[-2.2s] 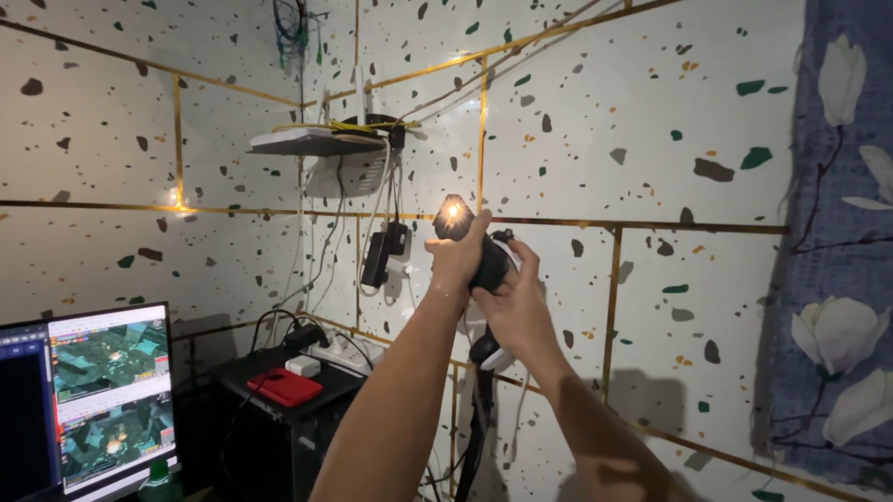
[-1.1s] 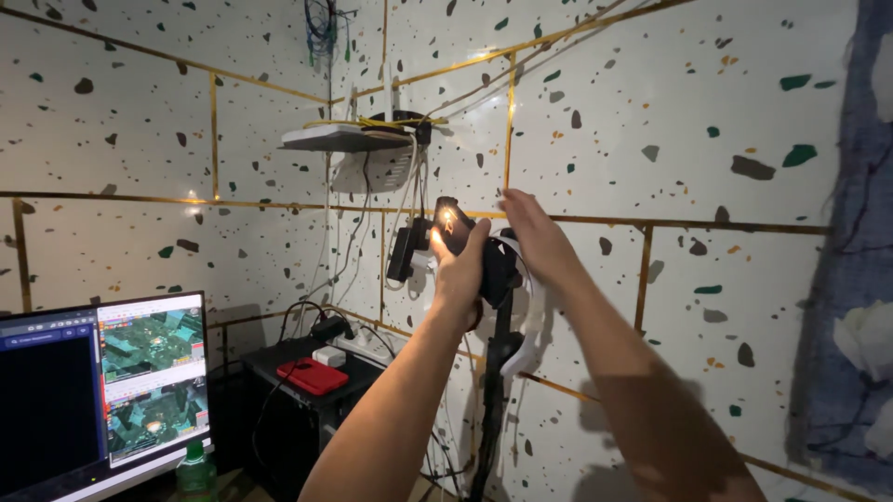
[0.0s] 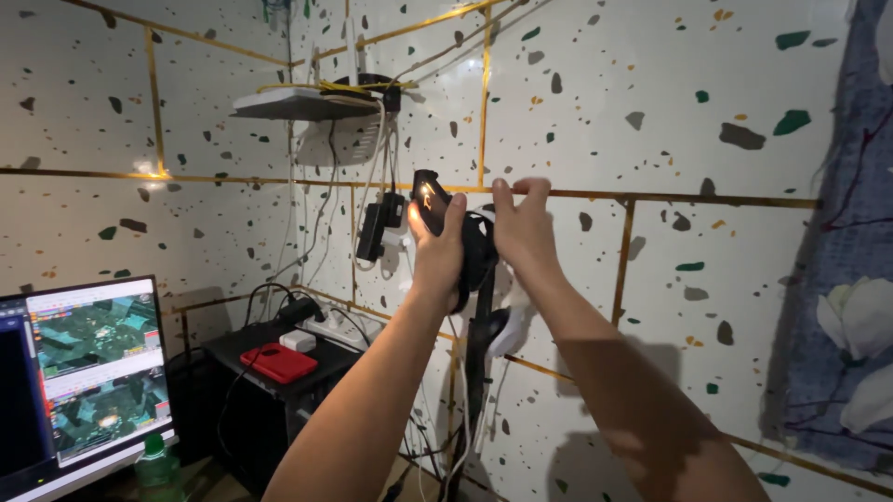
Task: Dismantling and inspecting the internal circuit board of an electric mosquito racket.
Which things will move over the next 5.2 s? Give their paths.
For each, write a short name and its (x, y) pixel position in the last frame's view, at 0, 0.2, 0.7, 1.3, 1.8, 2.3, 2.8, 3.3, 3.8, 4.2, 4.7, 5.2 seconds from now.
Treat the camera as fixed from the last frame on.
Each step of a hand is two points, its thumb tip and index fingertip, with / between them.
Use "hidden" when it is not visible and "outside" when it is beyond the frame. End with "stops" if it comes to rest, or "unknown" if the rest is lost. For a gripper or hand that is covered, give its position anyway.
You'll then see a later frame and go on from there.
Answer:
black and white headphones: (511, 296) (499, 258) (508, 329) (544, 397) outside outside (280, 342) (296, 328) (290, 330) (285, 337) (181, 412) (181, 412)
lit phone on black arm stand: (458, 233) (453, 233) (438, 234) (446, 239) stops
left hand: (458, 199)/(414, 203) (454, 201)/(411, 205) (436, 209)/(399, 209) (415, 238)/(401, 236) (296, 284)/(305, 282) (228, 350)/(256, 351) (166, 366)/(187, 364) (182, 366)/(203, 362) (221, 356)/(242, 358) (251, 352)/(270, 356) (335, 330)/(350, 338) (324, 330)/(343, 332)
right hand: (500, 186)/(520, 192) (507, 161)/(532, 164) (531, 237)/(538, 246) (609, 376)/(611, 366) (580, 463)/(572, 458) (349, 438)/(351, 439) (390, 292)/(373, 313) (377, 281)/(368, 303) (363, 287)/(369, 304) (369, 299)/(378, 309) (452, 375)/(483, 354) (454, 377)/(470, 348)

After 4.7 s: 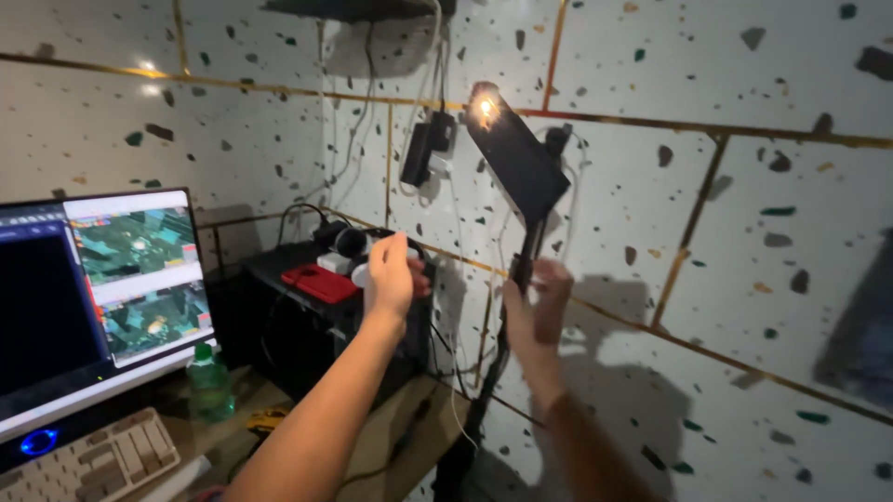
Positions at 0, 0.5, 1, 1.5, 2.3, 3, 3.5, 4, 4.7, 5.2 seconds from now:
lit phone on black arm stand: (519, 153) (511, 146) (472, 151) (487, 150) (311, 300) (320, 348) (300, 364) (341, 343) stops
left hand: (399, 237)/(410, 246) (397, 233)/(408, 238) (365, 205)/(379, 212) (538, 144)/(460, 156) (328, 326)/(277, 287) (308, 362)/(340, 342) (292, 390)/(251, 366) outside outside outside
right hand: (511, 283)/(543, 264) (504, 287)/(521, 262) (487, 295)/(515, 255) (502, 257)/(515, 225) (443, 321)/(447, 274) (437, 348)/(457, 284) outside outside outside outside

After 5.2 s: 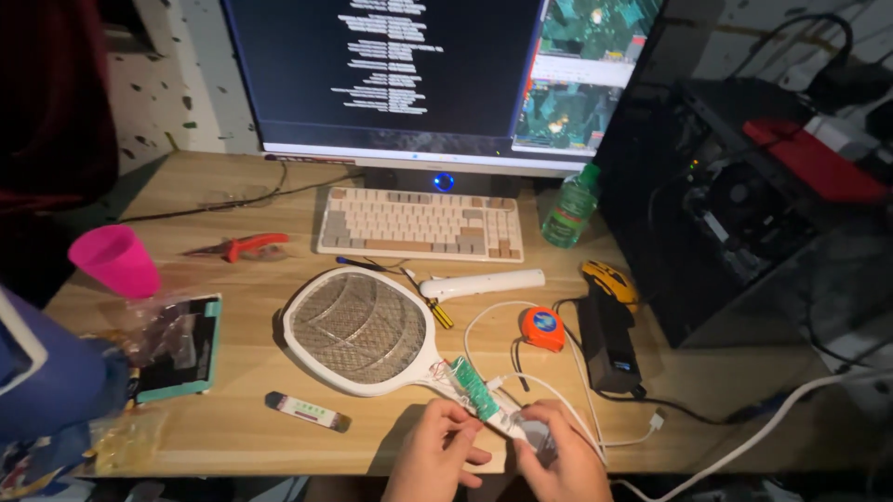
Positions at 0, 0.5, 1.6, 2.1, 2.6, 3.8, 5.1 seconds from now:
white electric mosquito racket: (374, 339) (359, 345) (345, 330) (343, 306) (344, 308) (336, 306) (335, 303)
left hand: (473, 427)/(466, 419) (450, 381)/(448, 364) (461, 371)/(473, 359) (459, 389)/(476, 352) (458, 387)/(474, 356) (450, 372)/(463, 361) (440, 381)/(459, 357)
right hand: (519, 445)/(527, 417) (498, 439)/(504, 411) (484, 422)/(498, 395) (481, 417)/(499, 392) (486, 423)/(502, 396) (478, 425)/(494, 401) (476, 424)/(492, 395)

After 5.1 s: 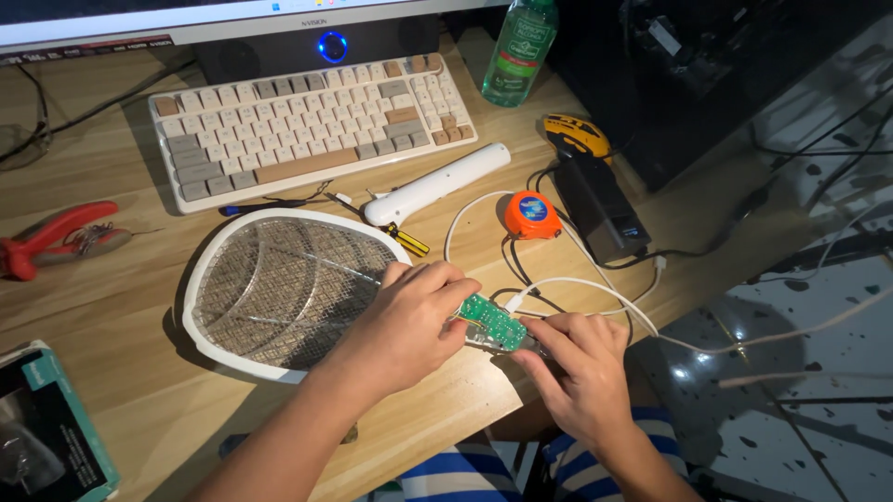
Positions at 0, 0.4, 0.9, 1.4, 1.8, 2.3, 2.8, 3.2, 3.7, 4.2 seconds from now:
white USB charging cable: (572, 280) (572, 280) (572, 280) (572, 280) (572, 280) (467, 210) stops
right hand: (516, 358)/(526, 321) (515, 362)/(527, 322) (516, 359)/(526, 322) (516, 360)/(524, 325) (523, 363)/(532, 325) (532, 329)/(499, 300) (531, 320)/(503, 302) (528, 328)/(503, 310) (521, 327)/(502, 308) (523, 327)/(509, 306)

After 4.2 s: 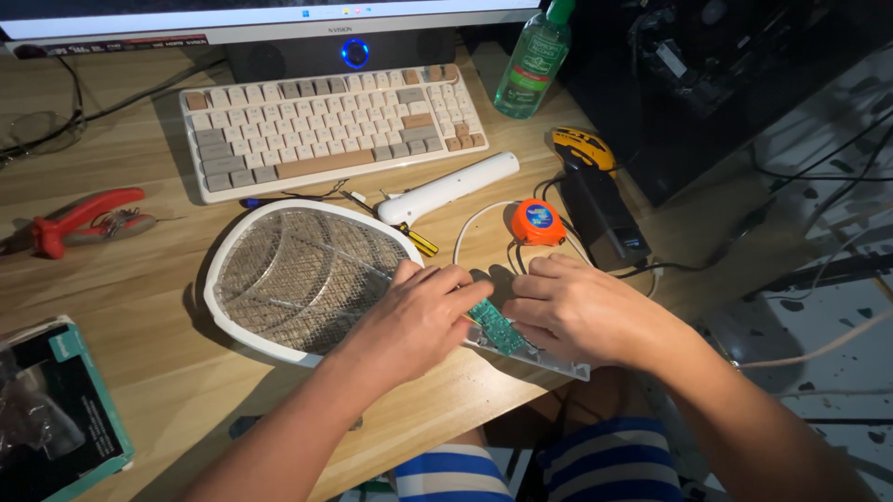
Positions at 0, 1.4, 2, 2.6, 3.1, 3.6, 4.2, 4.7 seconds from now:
white electric mosquito racket: (321, 286) (320, 291) (312, 297) (311, 299) (306, 298) (308, 299) (305, 299) (298, 293)
white USB charging cable: (470, 219) (472, 221) (583, 267) (583, 267) (546, 276) (587, 287) stops
small blue battery: hidden (550, 342) (550, 342) (550, 342) (550, 342) hidden hidden (535, 359)
left hand: (467, 328)/(485, 288) (512, 366)/(482, 266) (517, 357)/(469, 292) (484, 353)/(476, 304) (482, 359)/(480, 314) (483, 350)/(481, 308) (481, 364)/(479, 322) (467, 330)/(477, 300)
right hand: (528, 336)/(515, 315) (533, 319)/(527, 302) (513, 377)/(522, 335) (544, 367)/(539, 338) (557, 318)/(558, 302) (530, 377)/(529, 347) (529, 374)/(524, 351) (533, 346)/(532, 343)

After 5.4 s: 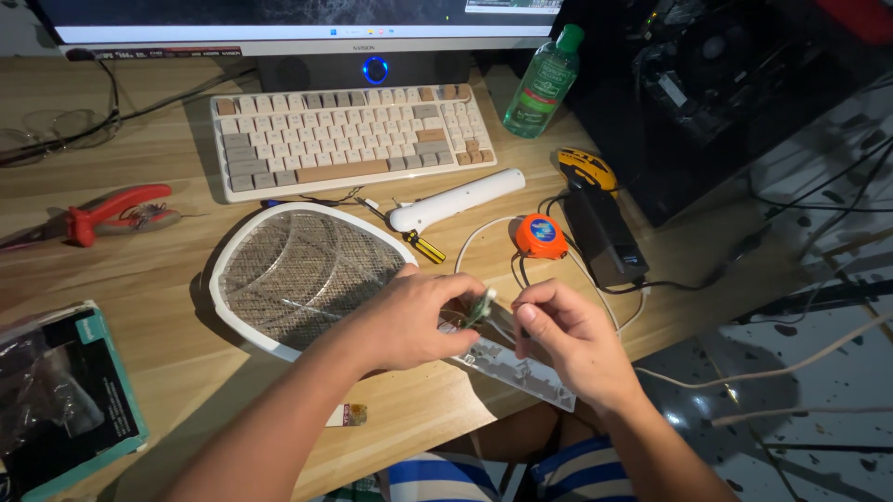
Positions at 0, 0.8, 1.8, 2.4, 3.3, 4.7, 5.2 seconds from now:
green circuit board: (483, 311) (467, 315) (477, 321) (474, 328) (450, 343) (460, 352) (459, 349)
small blue battery: (533, 348) (526, 342) (538, 348) (524, 356) hidden hidden (510, 371)
left hand: (474, 342)/(480, 299) (470, 340)/(457, 298) (461, 287)/(469, 269) (467, 301)/(468, 275) (444, 392)/(460, 335) (448, 380)/(467, 352) (449, 377)/(469, 351)
right hand: (525, 312)/(518, 315) (496, 350)/(496, 322) (506, 344)/(509, 335) (493, 359)/(497, 344) (463, 408)/(474, 365) (510, 399)/(503, 369) (517, 390)/(518, 368)

